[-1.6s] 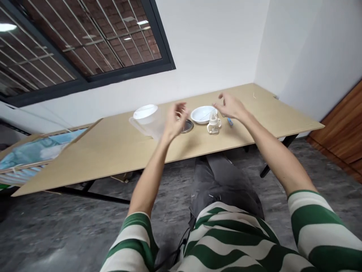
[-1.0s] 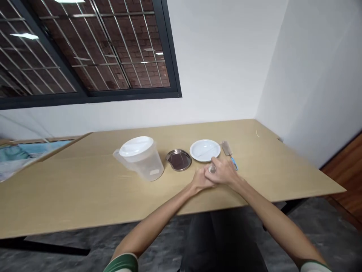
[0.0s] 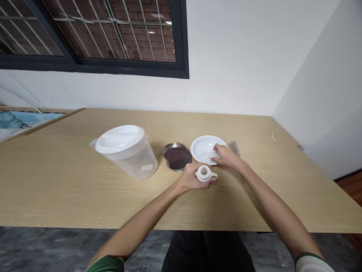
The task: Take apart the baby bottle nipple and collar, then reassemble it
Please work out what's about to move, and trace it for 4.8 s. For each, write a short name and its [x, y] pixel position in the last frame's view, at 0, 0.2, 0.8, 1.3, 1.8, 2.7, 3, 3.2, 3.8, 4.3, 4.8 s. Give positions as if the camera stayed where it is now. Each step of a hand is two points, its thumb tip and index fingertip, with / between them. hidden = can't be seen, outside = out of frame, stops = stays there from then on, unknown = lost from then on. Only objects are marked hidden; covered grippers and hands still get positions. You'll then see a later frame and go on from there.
small baby bottle with white handles: [205, 178] [206, 179] [204, 174] [202, 175] [201, 178] [204, 173] [205, 174] [206, 175] [210, 173] [214, 175] [214, 174]
white screw collar: [204, 175] [205, 175] [203, 168] [201, 169] [201, 171] [206, 161] [206, 162] [206, 162] [209, 161] [220, 138] [215, 142]
clear silicone nipple: [204, 171] [206, 173] [205, 167] [204, 168] [206, 166] [209, 161] [209, 162] [209, 162] hidden hidden hidden
left hand: [212, 180]/[209, 170] [211, 182]/[210, 172] [208, 180]/[208, 167] [206, 181]/[208, 170] [206, 183]/[208, 168] [208, 175]/[209, 169] [206, 174]/[208, 176] [205, 174]/[208, 176] [206, 173]/[212, 174] [209, 176]/[215, 176] [210, 176]/[215, 175]
right hand: [212, 159]/[213, 150] [210, 160]/[212, 152] [200, 172]/[208, 168] [201, 174]/[205, 171] [200, 170]/[205, 167] [207, 168]/[208, 164] [202, 165]/[209, 164] [199, 163]/[211, 164] [208, 154]/[216, 158] [222, 130]/[222, 137] [209, 143]/[213, 140]

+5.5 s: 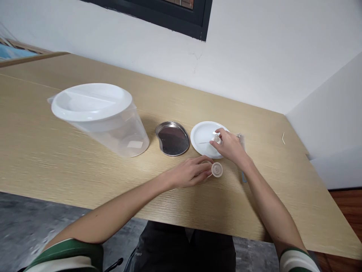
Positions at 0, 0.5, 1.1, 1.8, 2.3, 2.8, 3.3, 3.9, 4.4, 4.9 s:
small baby bottle with white handles: [215, 172] [211, 171] [211, 172] [206, 171] [202, 173] stops
white screw collar: [217, 138] [222, 132] [223, 129] [221, 133] [205, 145] [202, 148] [202, 149] [200, 149] [198, 147] [196, 144]
clear silicone nipple: hidden hidden [228, 129] [226, 132] [211, 144] [208, 147] [208, 148] [208, 148] [205, 148] [203, 145]
clear bottle insert tube: [217, 169] [213, 168] [213, 170] [206, 166] [203, 167] stops
left hand: [209, 174]/[214, 173] [208, 174]/[215, 170] [209, 174]/[215, 169] [210, 179]/[213, 159] [196, 156]/[202, 142] [199, 153]/[204, 142] [199, 154]/[203, 144] [197, 151]/[202, 141] [193, 148]/[201, 140] [189, 145]/[198, 138]
right hand: [212, 141]/[215, 134] [218, 133]/[222, 128] [221, 132]/[229, 130] [219, 135]/[228, 130] [206, 151]/[211, 142] [202, 156]/[206, 150] [202, 156]/[206, 153] [210, 154]/[205, 151] [210, 153]/[203, 152] [208, 152]/[201, 149]

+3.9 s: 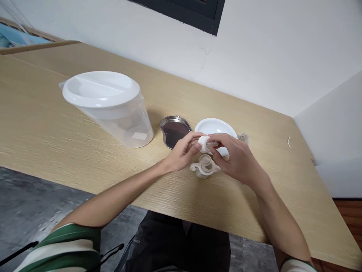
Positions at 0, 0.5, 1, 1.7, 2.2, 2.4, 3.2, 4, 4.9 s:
left hand: [201, 146]/[207, 137] [197, 143]/[205, 136] [194, 140]/[202, 133] [196, 139]/[206, 134] [197, 136]/[205, 135] [197, 136]/[205, 137] [199, 137]/[204, 142] [198, 137]/[205, 142] [199, 141]/[207, 140]
right hand: [214, 150]/[209, 146] [214, 149]/[208, 147] [212, 148]/[206, 143] [212, 146]/[206, 145] [206, 149]/[204, 146] [205, 149]/[204, 142] [205, 151]/[206, 142] [205, 152]/[202, 139] [207, 151]/[206, 136]

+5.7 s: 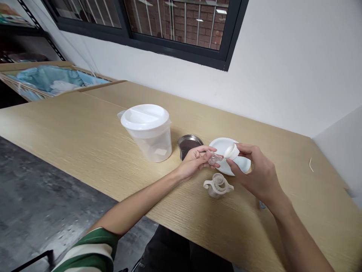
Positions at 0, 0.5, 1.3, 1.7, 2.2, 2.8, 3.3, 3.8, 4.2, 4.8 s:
white screw collar: [231, 152] [234, 152] [240, 150] [240, 150] [249, 147] [257, 145] [246, 149] [233, 151] [225, 154] [225, 154]
clear silicone nipple: [215, 159] [215, 155] [201, 138] [201, 145] [208, 150] [217, 152] [219, 156] stops
left hand: [212, 153]/[216, 152] [210, 151]/[214, 148] [199, 139]/[197, 135] [203, 147]/[206, 142] [210, 154]/[212, 148] [222, 156]/[222, 149] [217, 136]/[218, 139] [199, 140]/[202, 153] [202, 151]/[211, 145] [217, 197]/[227, 160]
right hand: [230, 161]/[236, 149] [233, 161]/[238, 145] [238, 160]/[244, 140] [238, 160]/[242, 142] [246, 158]/[254, 139] [255, 154]/[263, 134] [246, 154]/[246, 141] [233, 156]/[231, 149] [231, 155]/[228, 149] [221, 187]/[221, 181]

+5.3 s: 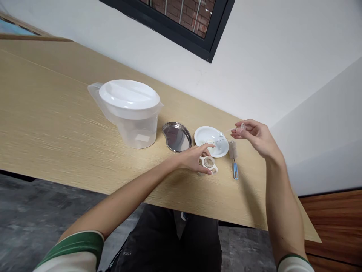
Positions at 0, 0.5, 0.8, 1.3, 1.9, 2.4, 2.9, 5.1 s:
clear bottle insert tube: [233, 134] [223, 142] [221, 142] [220, 142] [216, 147] stops
clear pitcher with white lid: [132, 113] [132, 113] [132, 113] [132, 113] [132, 113] [132, 113] [132, 113] [227, 133]
left hand: [210, 175]/[215, 148] [209, 175]/[214, 148] [210, 175]/[214, 153] [211, 174]/[211, 160] [200, 147]/[203, 150] [200, 157]/[212, 150] [199, 154]/[207, 151] [239, 124]/[220, 116]
right hand: [237, 130]/[236, 127] [229, 140]/[230, 140] [227, 143]/[228, 141] [226, 146]/[227, 141] [247, 142]/[242, 145] [240, 150]/[242, 160] [249, 153]/[246, 159] [251, 159]/[246, 157]

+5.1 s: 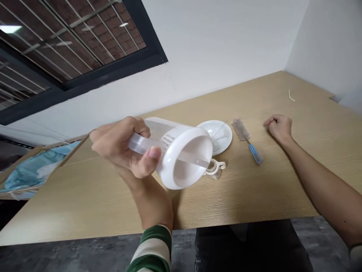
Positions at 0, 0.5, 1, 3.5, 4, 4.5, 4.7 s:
clear pitcher with white lid: [173, 151] [181, 150] [166, 136] hidden hidden [131, 172] [131, 172]
left hand: [156, 145]/[155, 137] [184, 164]/[166, 153] [142, 121]/[137, 125] unknown

